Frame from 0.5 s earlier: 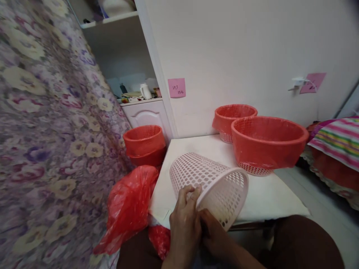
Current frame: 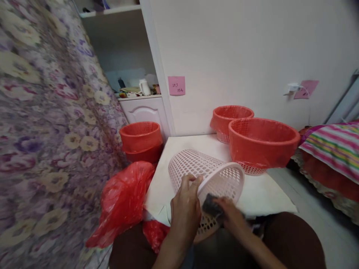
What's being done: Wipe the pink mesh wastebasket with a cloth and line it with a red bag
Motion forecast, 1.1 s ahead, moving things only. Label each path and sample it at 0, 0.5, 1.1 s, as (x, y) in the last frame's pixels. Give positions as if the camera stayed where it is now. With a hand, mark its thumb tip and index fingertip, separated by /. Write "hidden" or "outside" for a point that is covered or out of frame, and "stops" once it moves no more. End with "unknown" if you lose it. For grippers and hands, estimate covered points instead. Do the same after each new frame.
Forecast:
pink mesh wastebasket: (205, 185) (209, 186) (214, 178)
dark patterned cloth: (212, 206) (223, 196) (227, 197)
left hand: (190, 199)/(202, 177) (197, 189)/(206, 169) (204, 198)/(203, 181)
right hand: (227, 209)/(215, 194) (234, 207)/(221, 192) (231, 207)/(218, 193)

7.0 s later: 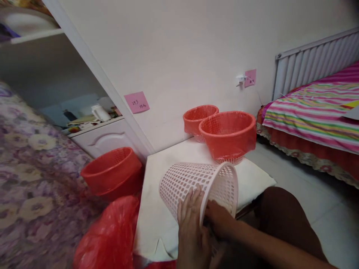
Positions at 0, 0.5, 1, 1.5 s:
dark patterned cloth: hidden (212, 230) (214, 215) (217, 202)
left hand: (198, 226)/(202, 194) (196, 220)/(204, 188) (191, 204)/(200, 186) (197, 214)/(191, 190)

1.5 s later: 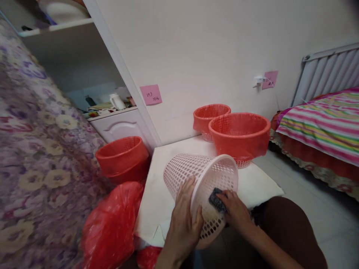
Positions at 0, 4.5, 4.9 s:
pink mesh wastebasket: (201, 191) (188, 199) (189, 198)
dark patterned cloth: (218, 200) (195, 209) (202, 218)
left hand: (198, 207)/(195, 184) (181, 228)/(189, 191) (184, 219)/(192, 187)
right hand: (227, 212)/(215, 197) (202, 201)/(192, 196) (207, 228)/(197, 215)

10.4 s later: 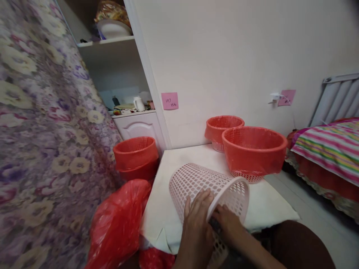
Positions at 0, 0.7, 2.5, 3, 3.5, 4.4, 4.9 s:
pink mesh wastebasket: (209, 199) (216, 197) (203, 197) (202, 200) (201, 205) (199, 203) (201, 201)
dark patterned cloth: hidden (207, 227) hidden (219, 210) (217, 216) (201, 240) (207, 234)
left hand: (202, 228)/(215, 197) (199, 228)/(199, 208) (190, 227)/(199, 199) (193, 221)/(199, 196) (186, 240)/(184, 222) (192, 237)/(195, 209) (196, 240)/(190, 216)

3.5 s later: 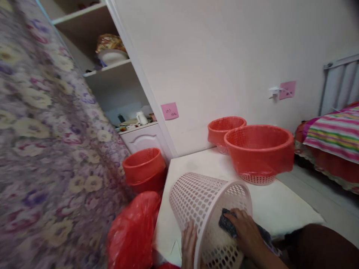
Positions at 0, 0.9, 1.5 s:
dark patterned cloth: (229, 223) (215, 251) (219, 245)
left hand: (197, 254)/(193, 235) (202, 250)/(201, 221) (207, 253)/(197, 228)
right hand: (241, 235)/(224, 216) (226, 262)/(210, 249) (228, 253)/(213, 237)

